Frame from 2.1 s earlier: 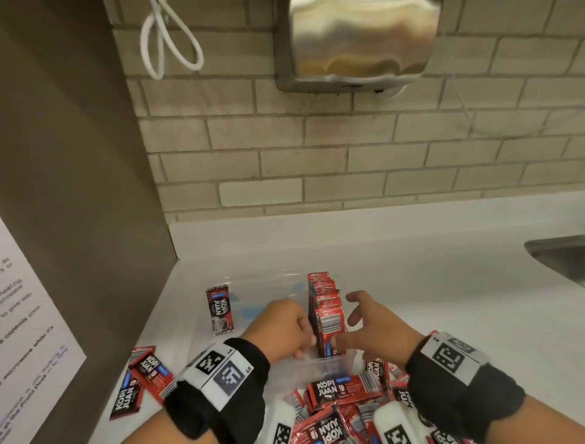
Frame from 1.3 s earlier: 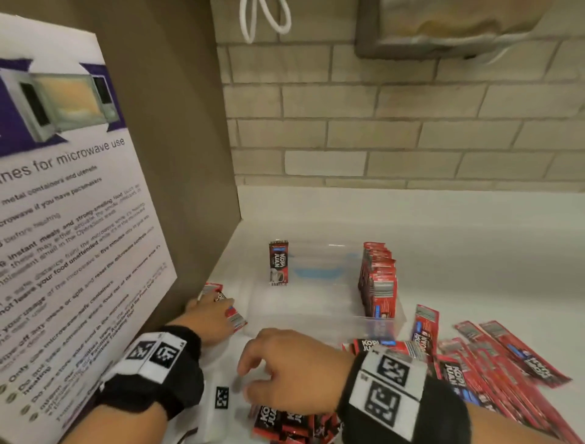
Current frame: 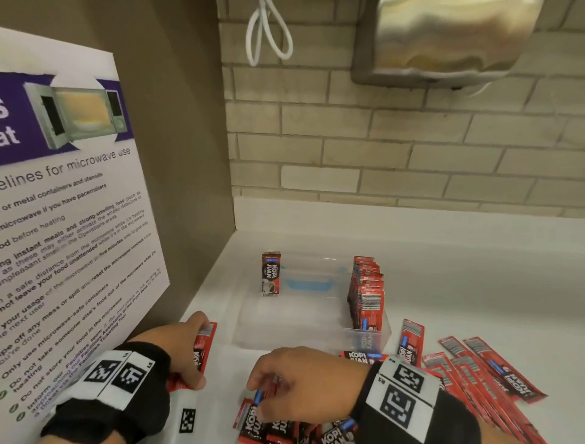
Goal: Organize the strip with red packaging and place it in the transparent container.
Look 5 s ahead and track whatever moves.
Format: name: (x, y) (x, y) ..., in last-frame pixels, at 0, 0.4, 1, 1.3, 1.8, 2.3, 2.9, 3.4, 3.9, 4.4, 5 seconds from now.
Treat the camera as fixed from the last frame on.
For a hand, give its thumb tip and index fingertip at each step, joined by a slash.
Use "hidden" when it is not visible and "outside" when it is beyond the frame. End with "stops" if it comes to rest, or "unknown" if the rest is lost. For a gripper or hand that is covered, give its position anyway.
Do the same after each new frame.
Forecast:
small bunch of red coffee sachets: (200, 352) (204, 348) (247, 260) (309, 247) (357, 276) (367, 314) (373, 314) (370, 321) (377, 319) stops
stack of red coffee sachets: hidden hidden hidden hidden hidden hidden hidden hidden (276, 399) (274, 384) (230, 335)
left hand: (200, 390)/(209, 327) (203, 387)/(205, 329) (260, 257)/(250, 233) (318, 238)/(295, 225) (306, 271)/(315, 253) (342, 308)/(350, 302) (358, 320)/(358, 320) (325, 292)/(320, 297) (276, 414)/(258, 359) (266, 414)/(279, 397) (227, 356)/(244, 330)
right hand: (252, 404)/(242, 384) (260, 374)/(251, 354) (269, 294)/(270, 264) (309, 271)/(306, 257) (380, 269)/(354, 254) (381, 318)/(354, 306) (382, 315)/(364, 295) (364, 326)/(348, 312) outside/(268, 438) outside/(272, 430) (308, 364)/(301, 357)

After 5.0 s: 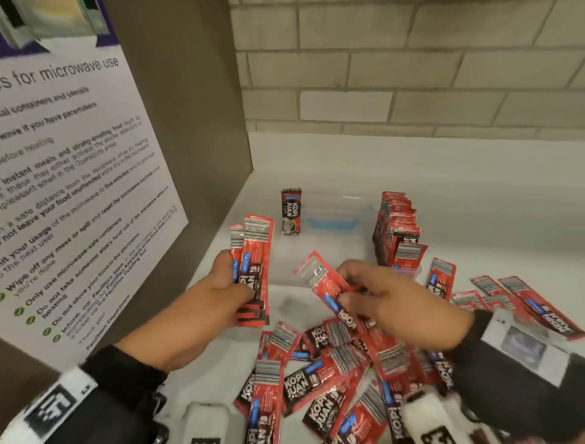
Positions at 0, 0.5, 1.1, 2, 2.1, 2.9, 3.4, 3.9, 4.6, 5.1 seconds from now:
stack of red coffee sachets: (251, 270) (333, 246) (320, 240) (329, 230) (339, 197) (339, 178) (351, 180) (361, 193) (367, 212) (364, 217)
left hand: (250, 290)/(266, 266) (340, 261)/(346, 220) (341, 267)/(343, 213) (351, 245)/(364, 209) (351, 211)/(364, 173) (329, 166)/(346, 169) (343, 195)/(347, 168) (360, 203)/(360, 196) (362, 217)/(360, 209) (356, 220)/(353, 212)
right hand: (333, 298)/(325, 292) (331, 230)/(335, 224) (322, 236)/(321, 186) (326, 212)/(305, 190) (336, 182)/(320, 163) (354, 157)/(336, 149) (361, 164)/(342, 161) (368, 180)/(356, 154) (415, 233)/(406, 222) (406, 235)/(399, 232)

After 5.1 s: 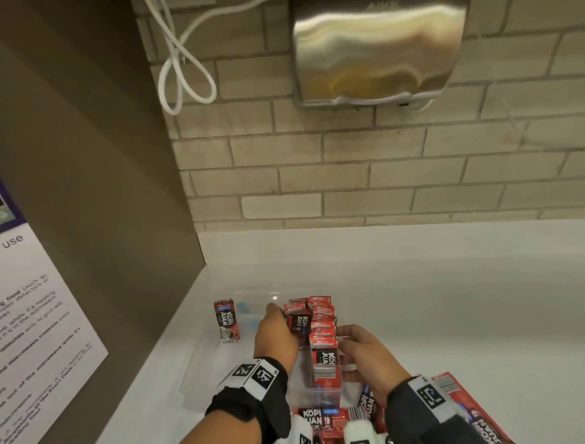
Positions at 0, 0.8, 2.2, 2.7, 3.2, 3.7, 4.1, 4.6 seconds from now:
stack of red coffee sachets: (297, 320) (297, 317) (295, 339) (296, 337) (298, 326) (298, 336) (297, 337) (297, 331)
left hand: (290, 324)/(286, 317) (300, 333)/(301, 345) (274, 321)/(275, 331) (290, 367)/(286, 359) (288, 339)/(290, 345) (286, 340)/(284, 348) (295, 350)/(290, 349) (296, 340)/(289, 340)
right hand: (334, 340)/(329, 336) (339, 349)/(332, 346) (410, 340)/(405, 328) (424, 371)/(420, 363) (427, 372)/(422, 366) (414, 378)/(410, 373) (411, 382)/(408, 378) (408, 384)/(406, 381)

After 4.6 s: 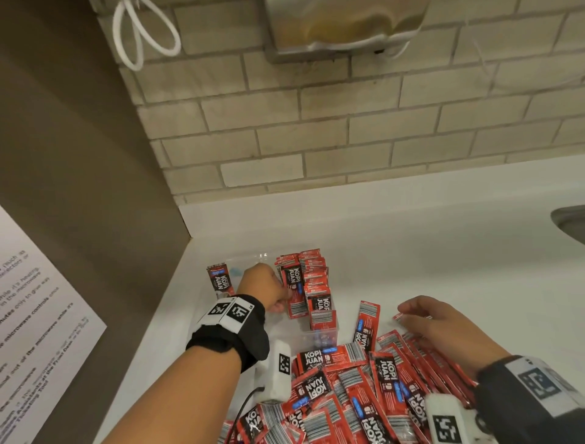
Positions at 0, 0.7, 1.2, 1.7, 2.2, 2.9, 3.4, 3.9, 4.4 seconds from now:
stack of red coffee sachets: (292, 286) (275, 299) stops
bundle of red coffee sachets: hidden outside outside outside outside (230, 440) (225, 356) (255, 325) (225, 352)
left hand: (292, 293)/(285, 294) (235, 322)/(222, 335) outside outside/(229, 421) outside/(235, 423) outside/(252, 421) (243, 378)/(244, 326) (250, 372)/(227, 295) (205, 284)/(235, 275)
right hand: (397, 316)/(395, 313) (350, 369)/(336, 370) outside outside (275, 442)/(249, 427) (251, 428)/(250, 423) (224, 361)/(217, 334) (256, 305)/(245, 293) (218, 344)/(210, 315)

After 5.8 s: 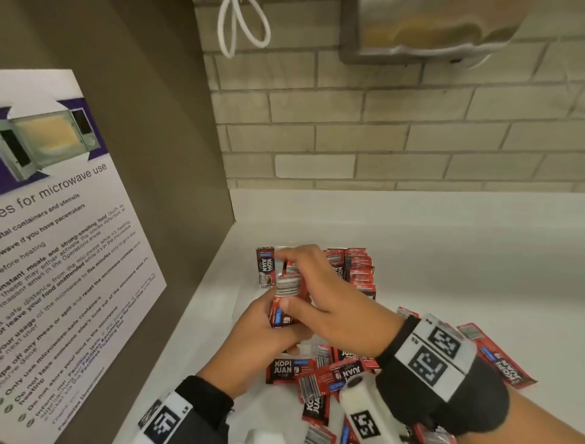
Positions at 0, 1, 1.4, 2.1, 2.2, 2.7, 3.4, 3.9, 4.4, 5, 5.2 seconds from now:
bundle of red coffee sachets: (287, 298) (325, 267) (332, 279) (332, 274) (331, 274) (338, 285) (338, 285) (336, 291) stops
large bunch of red coffee sachets: hidden hidden hidden hidden hidden hidden hidden (373, 419) (350, 437) (340, 437) (340, 429)
left hand: (312, 326)/(315, 304) (323, 295)/(326, 285) (332, 303)/(329, 285) (339, 304)/(340, 300) (337, 297)/(339, 291) (340, 295)/(344, 300) (343, 287)/(355, 287) (279, 307)/(308, 297) outside/(312, 420) (342, 420)/(330, 383) (346, 414)/(332, 376)
right hand: (279, 295)/(266, 246) (375, 233)/(392, 206) (385, 271)/(398, 261) (374, 299)/(366, 293) (375, 299)/(366, 293) (377, 302)/(368, 296) (392, 299)/(385, 282) (437, 392)/(426, 360) outside/(365, 399) outside/(331, 412) outside/(330, 419)

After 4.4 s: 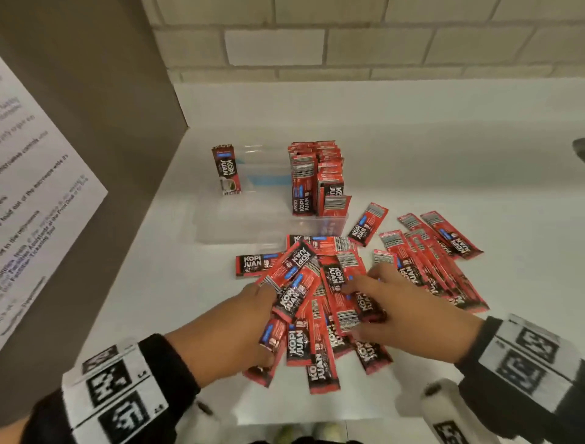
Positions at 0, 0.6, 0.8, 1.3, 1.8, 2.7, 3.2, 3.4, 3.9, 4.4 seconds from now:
large bunch of red coffee sachets: (318, 311) (309, 312) (309, 306) (297, 295) (286, 291) (303, 293) (303, 304) (309, 304) (311, 277) (297, 202)
left hand: (276, 355)/(283, 302) (311, 297)/(299, 270) (314, 293)/(301, 264) (312, 275)/(292, 253) (293, 284)/(285, 247) (298, 255)/(315, 259) (303, 253)/(294, 237) (302, 277)/(296, 266) (273, 331)/(317, 307) (269, 203)/(310, 211)
right hand: (344, 326)/(332, 279) (325, 319)/(300, 293) (322, 318)/(299, 299) (301, 282)/(294, 283) (301, 283)/(292, 282) (282, 263)/(266, 275) (273, 275)/(259, 276) (280, 279)/(269, 280) (286, 261)/(275, 246) (272, 216)/(272, 195)

